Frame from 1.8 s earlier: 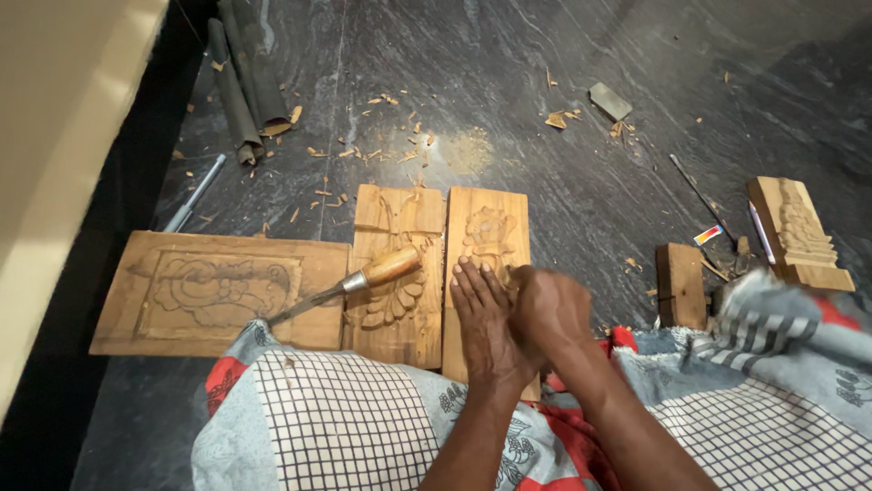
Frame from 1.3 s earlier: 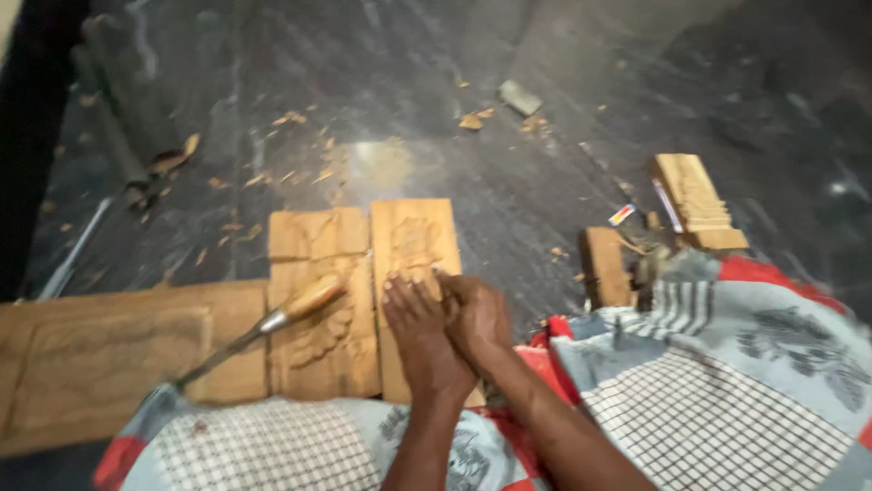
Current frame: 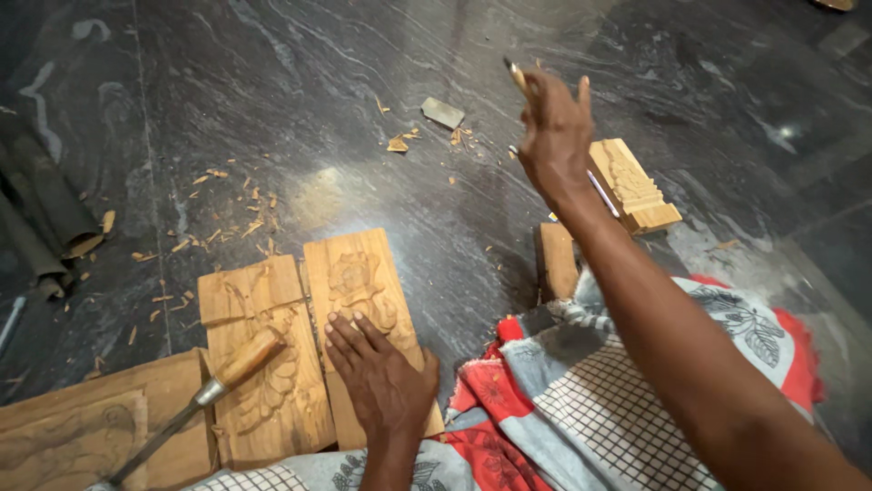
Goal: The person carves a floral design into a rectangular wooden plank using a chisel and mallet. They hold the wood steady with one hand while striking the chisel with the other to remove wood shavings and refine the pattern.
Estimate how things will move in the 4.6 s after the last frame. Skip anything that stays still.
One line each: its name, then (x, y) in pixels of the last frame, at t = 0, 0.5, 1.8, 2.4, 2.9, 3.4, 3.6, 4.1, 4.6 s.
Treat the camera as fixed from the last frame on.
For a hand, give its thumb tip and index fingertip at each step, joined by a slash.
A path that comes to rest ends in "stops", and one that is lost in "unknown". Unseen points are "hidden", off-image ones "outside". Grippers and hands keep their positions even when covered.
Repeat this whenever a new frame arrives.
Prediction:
large chisel with thick wooden handle: (207, 393) (207, 393) (207, 393) (207, 393) (207, 393) (207, 393) (207, 393) (207, 393) (270, 398)
slim carving tool with wooden handle: (518, 78) (534, 243) (484, 299) (419, 309) (398, 315) (424, 282) (432, 289) (434, 309) (434, 309)
left hand: (426, 345)/(351, 315) (425, 349)/(351, 319) (430, 370)/(381, 329) (426, 355)/(361, 320) (414, 353)/(350, 318) (429, 355)/(370, 308) (407, 363)/(353, 315) (418, 356)/(403, 299) (324, 369)/(334, 350)
right hand: (538, 110)/(529, 80) (547, 256)/(548, 256) (479, 320)/(486, 336) (432, 322)/(421, 304) (408, 318)/(393, 302) (433, 283)/(431, 274) (453, 286)/(457, 266) (516, 255)/(519, 238) (485, 342)/(489, 289)

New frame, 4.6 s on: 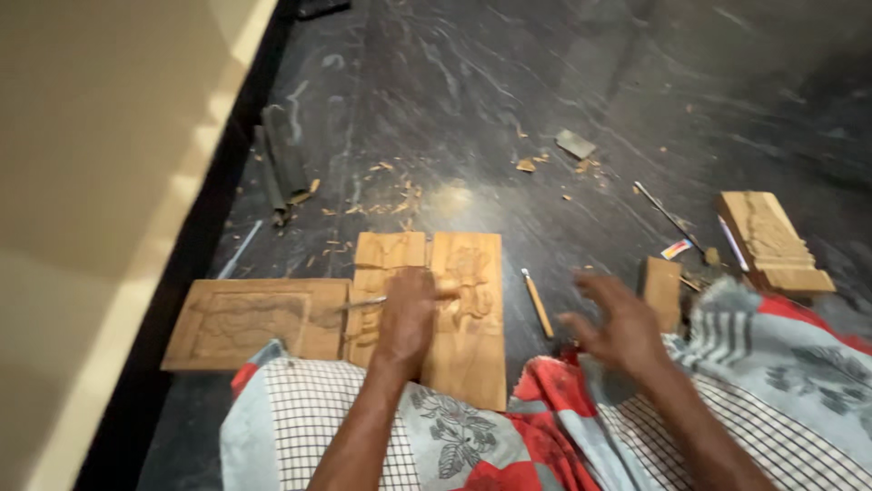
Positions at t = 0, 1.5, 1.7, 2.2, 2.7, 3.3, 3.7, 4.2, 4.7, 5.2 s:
wooden plank with small floral carving: (466, 314) (466, 314) (466, 314) (466, 314) (466, 314) (466, 314) (466, 314) (466, 314) (466, 314) (467, 287)
large chisel with thick wooden handle: (398, 296) (501, 299) (498, 294) (498, 290) (498, 290) (498, 290) (496, 292) (496, 285) (505, 280) (522, 300)
left hand: (434, 299)/(444, 287) (501, 309)/(439, 266) (501, 311)/(439, 266) (501, 311)/(442, 267) (503, 313)/(442, 267) (500, 310)/(439, 265) (502, 312)/(439, 267) (500, 311)/(441, 268) (504, 313)/(446, 268) (507, 334)/(466, 268)
right hand: (571, 319)/(583, 274) (518, 342)/(514, 310) (513, 338)/(510, 309) (515, 337)/(511, 307) (513, 334)/(508, 303) (511, 329)/(508, 299) (511, 331)/(507, 300) (510, 318)/(507, 285) (522, 315)/(519, 288) (541, 346)/(537, 319)

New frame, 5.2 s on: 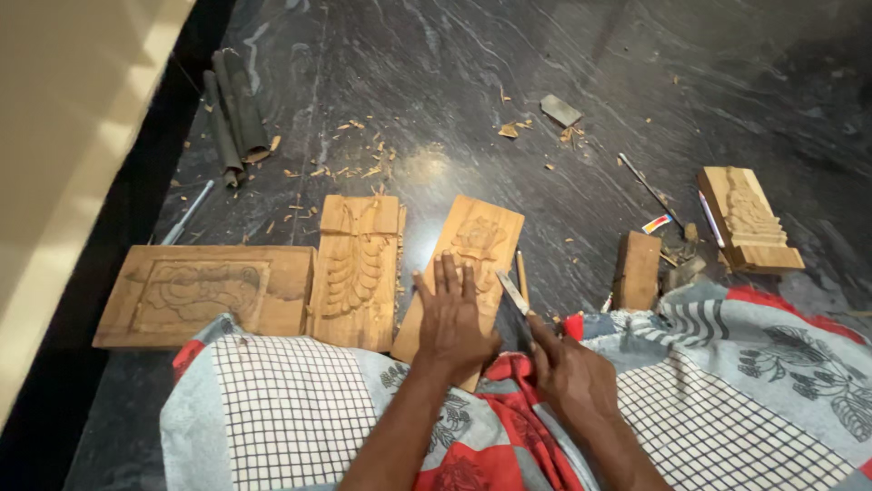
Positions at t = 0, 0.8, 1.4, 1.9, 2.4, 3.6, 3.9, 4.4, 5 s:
large chisel with thick wooden handle: (522, 304) (517, 310) (516, 303) (514, 301) (518, 305) (520, 289) (516, 292) (515, 294) (515, 282)
right hand: (536, 350)/(532, 320) (520, 352)/(523, 315) (521, 347)/(521, 310) (523, 348)/(523, 310) (521, 351)/(524, 309) (524, 339)/(523, 302) (522, 333)/(522, 298) (515, 326)/(516, 291) (518, 323)/(518, 289)

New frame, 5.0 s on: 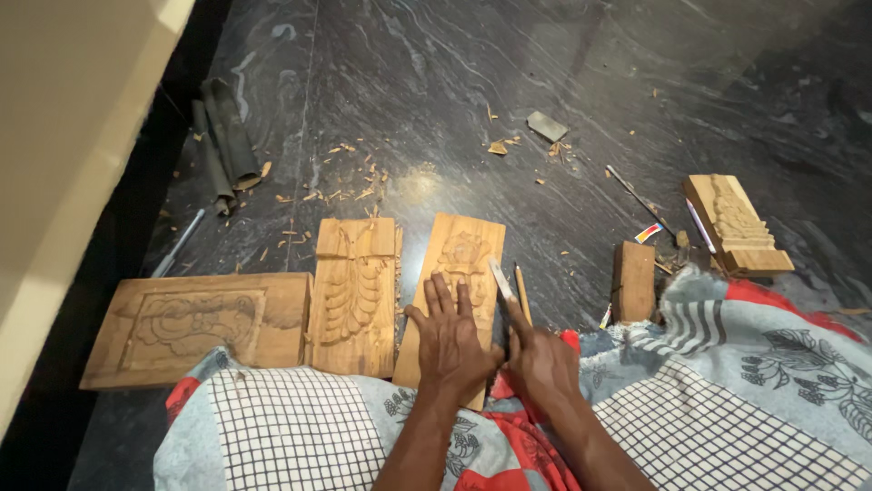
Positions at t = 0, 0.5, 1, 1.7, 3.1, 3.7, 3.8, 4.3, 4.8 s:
large chisel with thick wooden handle: (508, 296) (506, 294) (515, 295) (515, 298) (521, 306) (513, 309) (505, 309) (518, 310) (515, 298)
right hand: (512, 338)/(511, 304) (513, 329)/(509, 298) (528, 323)/(520, 296) (525, 330)/(520, 300) (532, 341)/(530, 312) (524, 343)/(519, 313) (513, 341)/(511, 311) (530, 345)/(531, 314) (535, 328)/(524, 300)

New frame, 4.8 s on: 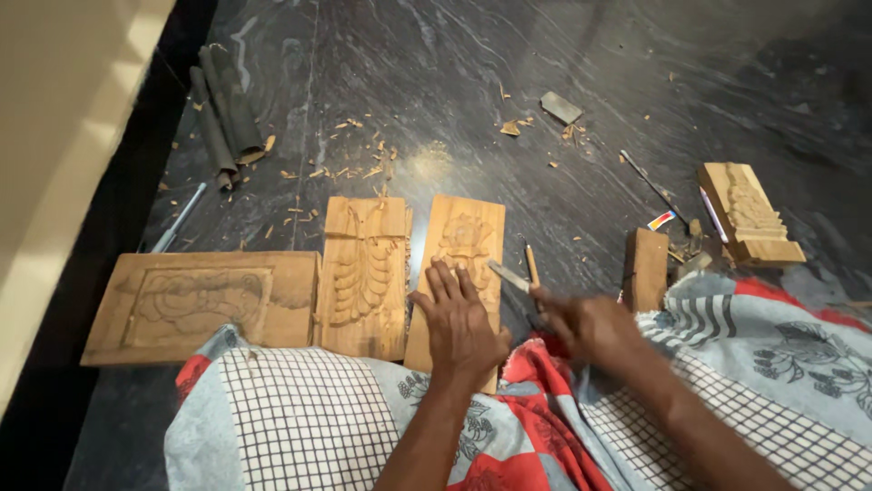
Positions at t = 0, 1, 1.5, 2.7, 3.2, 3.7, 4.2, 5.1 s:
wooden plank with small floral carving: (456, 284) (477, 295) (496, 268) (485, 258) (486, 255) (482, 256) (481, 259) (477, 263)
large chisel with thick wooden handle: (527, 288) (584, 290) (600, 287) (538, 306) (537, 302) (581, 267) (593, 223) (593, 213)
left hand: (508, 329)/(456, 265) (522, 345)/(469, 273) (476, 322)/(516, 266) (505, 303)/(477, 214) (511, 298)/(486, 211) (511, 301)/(485, 211) stops
right hand: (548, 318)/(536, 290) (577, 301)/(573, 306) (591, 290)/(582, 306) (533, 352)/(543, 313) (531, 347)/(542, 308) (568, 320)/(587, 279) (587, 234)/(592, 221) (711, 282)/(712, 283)

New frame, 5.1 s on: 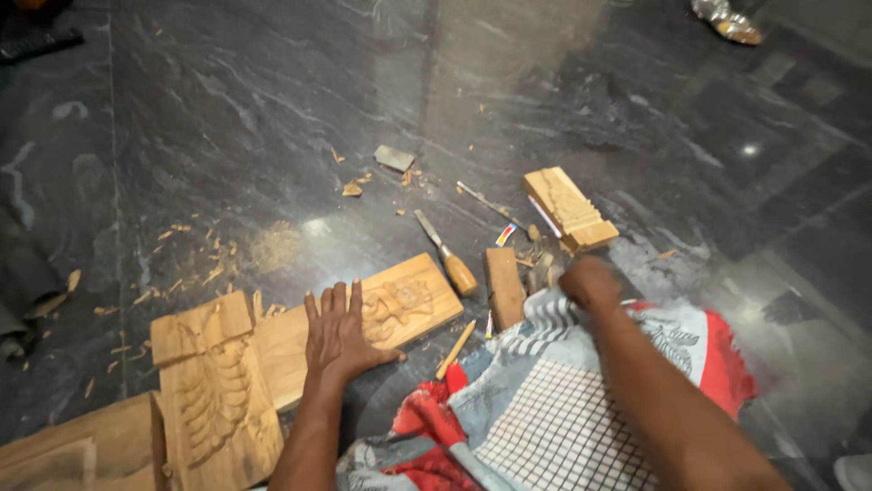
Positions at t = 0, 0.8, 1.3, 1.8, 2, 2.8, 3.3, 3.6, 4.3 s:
wooden plank with small floral carving: (357, 330) (373, 320) stops
left hand: (402, 363)/(353, 281) (407, 357)/(359, 278) (407, 362)/(362, 275) stops
right hand: (572, 280)/(574, 280) (527, 291)/(540, 275) (499, 315)/(497, 307) (439, 365)/(432, 340) (434, 371)/(426, 343) (425, 356)/(415, 334) (422, 357)/(413, 333) stops

